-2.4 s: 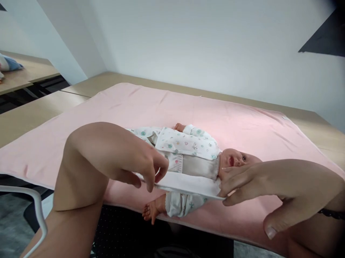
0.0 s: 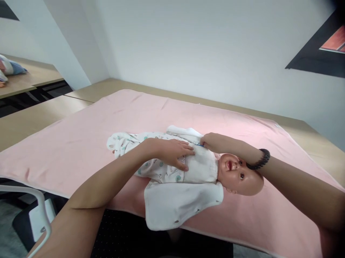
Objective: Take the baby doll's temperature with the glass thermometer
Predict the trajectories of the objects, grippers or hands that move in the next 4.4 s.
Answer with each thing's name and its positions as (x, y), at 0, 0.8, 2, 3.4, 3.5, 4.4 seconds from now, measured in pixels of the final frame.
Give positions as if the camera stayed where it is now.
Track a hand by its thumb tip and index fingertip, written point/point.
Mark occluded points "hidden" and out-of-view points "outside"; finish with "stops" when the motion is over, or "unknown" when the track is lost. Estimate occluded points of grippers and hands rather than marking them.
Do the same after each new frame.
glass thermometer with blue end: (198, 143) (216, 102) (215, 104) (212, 109) (212, 110) (214, 137)
left hand: (188, 170)/(196, 156) (194, 97)/(194, 101) (190, 104)/(190, 94) (190, 103)/(191, 96) (190, 104)/(191, 98) (180, 130)/(179, 128)
right hand: (205, 146)/(213, 149) (242, 107)/(239, 103) (244, 111)/(241, 112) (237, 117)/(234, 115) (236, 119)/(230, 115) (221, 140)/(222, 139)

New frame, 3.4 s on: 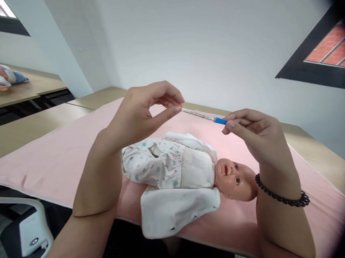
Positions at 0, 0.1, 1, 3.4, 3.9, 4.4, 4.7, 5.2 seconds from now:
glass thermometer with blue end: (204, 116) (204, 117) (211, 142) stops
white patterned baby shirt: (182, 189) (182, 189) (181, 188) (189, 167) (182, 173) stops
left hand: (183, 111)/(184, 105) (183, 112)/(184, 106) (177, 136)/(177, 134) unknown
right hand: (227, 123)/(225, 122) (226, 125)/(222, 122) (219, 145)/(219, 144) (214, 179)/(212, 189) (219, 163)/(224, 168) (220, 159)/(212, 159) (218, 158)/(218, 162) (215, 168)/(220, 168)

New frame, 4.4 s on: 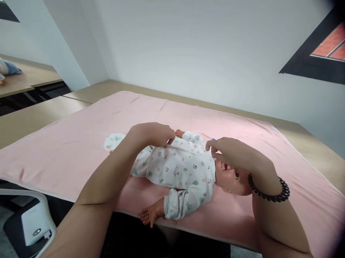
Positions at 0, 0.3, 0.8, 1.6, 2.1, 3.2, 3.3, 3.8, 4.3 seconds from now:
left hand: (164, 145)/(166, 148) (163, 146)/(167, 147) (195, 149)/(197, 156) (204, 161)/(204, 163) (208, 163)/(202, 163) (207, 163)/(206, 163) (208, 166)/(207, 164) (206, 163)/(204, 162) (187, 158)/(186, 159)
right hand: (220, 154)/(212, 154) (217, 154)/(218, 158) (215, 163)/(220, 164) (218, 160)/(220, 160) (214, 158)/(219, 160) (215, 159)/(219, 159) (214, 159)/(219, 159) (213, 163)/(218, 161) (201, 160)/(200, 163)

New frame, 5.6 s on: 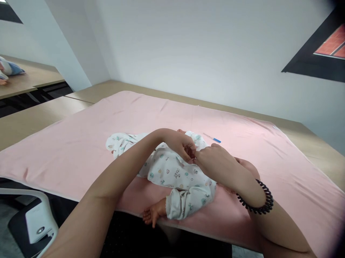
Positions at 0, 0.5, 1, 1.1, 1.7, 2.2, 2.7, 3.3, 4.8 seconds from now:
white patterned baby shirt: (182, 171) (182, 170) (183, 170) (183, 170) (183, 171) (183, 169) (179, 175) (176, 175) (179, 172)
left hand: (190, 164)/(193, 165) (188, 161)/(193, 163) (191, 164)/(192, 163) (191, 165)/(191, 162) (188, 162)/(188, 162) (181, 155)/(179, 158) (171, 159)/(174, 158) (171, 158)/(170, 159) (172, 157)/(172, 155)
right hand: (208, 160)/(208, 171) (217, 163)/(212, 170) (207, 159)/(212, 170) (206, 160)/(212, 170) (204, 163)/(212, 172) (198, 164)/(205, 167) (179, 161)/(178, 163) (180, 160)/(180, 163) (182, 156)/(187, 159)

